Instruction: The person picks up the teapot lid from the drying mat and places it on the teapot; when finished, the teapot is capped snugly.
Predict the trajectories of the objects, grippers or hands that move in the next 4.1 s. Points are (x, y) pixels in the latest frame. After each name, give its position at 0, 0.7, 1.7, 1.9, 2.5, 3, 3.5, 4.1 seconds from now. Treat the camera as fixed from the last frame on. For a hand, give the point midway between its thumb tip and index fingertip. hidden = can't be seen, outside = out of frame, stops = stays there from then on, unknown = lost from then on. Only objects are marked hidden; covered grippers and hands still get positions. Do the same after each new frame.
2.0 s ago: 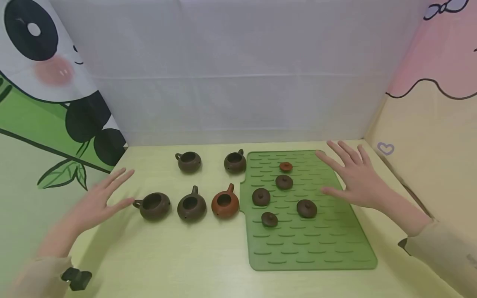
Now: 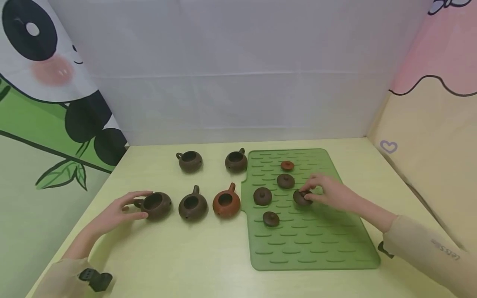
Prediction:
dark brown teapot lid: (302, 197) (255, 168) (177, 162) (167, 166) (148, 192) (149, 201) (150, 202) (155, 200)
right hand: (294, 195) (248, 167) (173, 158) (162, 161) (141, 187) (142, 195) (143, 196) (141, 188)

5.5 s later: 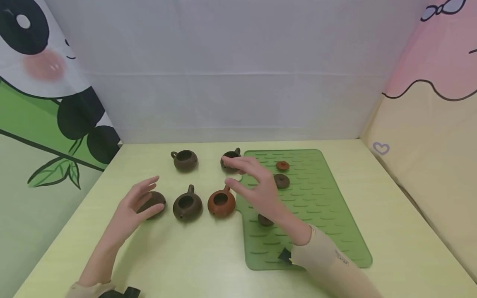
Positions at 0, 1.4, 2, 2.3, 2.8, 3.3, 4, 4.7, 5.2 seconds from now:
small dark brown teapot lid: (265, 219) (265, 219) (266, 218) (266, 218) (261, 209) (236, 192) (188, 183) (185, 198) (186, 201)
left hand: (155, 190) (177, 204) stops
right hand: (219, 172) (254, 212) (260, 215) (259, 216) (256, 207) (232, 191) (185, 183) (178, 196) (178, 199)

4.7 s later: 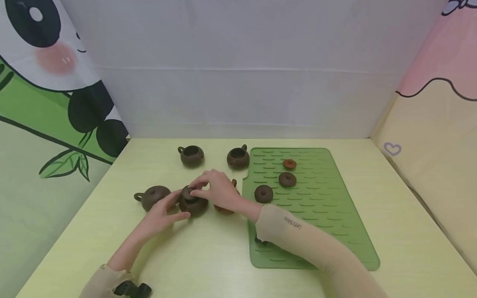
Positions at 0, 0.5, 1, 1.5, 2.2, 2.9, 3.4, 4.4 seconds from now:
left hand: (184, 199) (183, 200) (183, 199) (186, 196) (213, 196) stops
right hand: (183, 191) (184, 195) (184, 193) (194, 176) (225, 141) (262, 132) (277, 144) (282, 161)

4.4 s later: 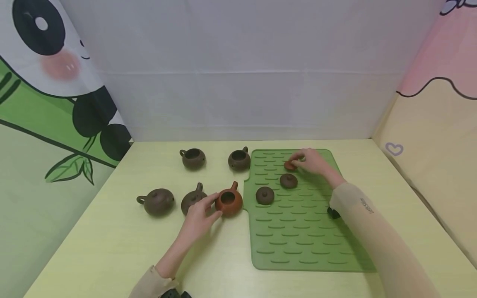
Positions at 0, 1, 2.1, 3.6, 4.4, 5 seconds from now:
small red clay teapot lid: (291, 166) (286, 162) (232, 183) (228, 197) stops
right hand: (283, 162) (279, 159) (228, 181) (221, 195) (222, 195) (236, 186)

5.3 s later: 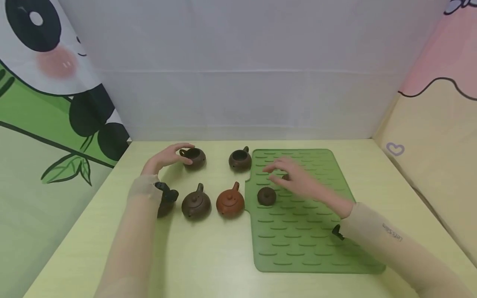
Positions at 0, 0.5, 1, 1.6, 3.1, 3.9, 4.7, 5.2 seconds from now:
dark brown teapot lid: (267, 196) (267, 196) (266, 196) (267, 193) (191, 140) (189, 143) (190, 153) (191, 154)
right hand: (259, 175) (271, 176) (260, 193) (259, 190) (187, 136) (184, 138) (185, 149) (184, 147)

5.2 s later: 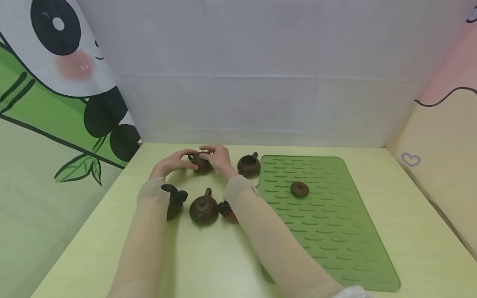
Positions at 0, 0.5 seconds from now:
left hand: (192, 159) (200, 142)
right hand: (194, 150) (197, 123)

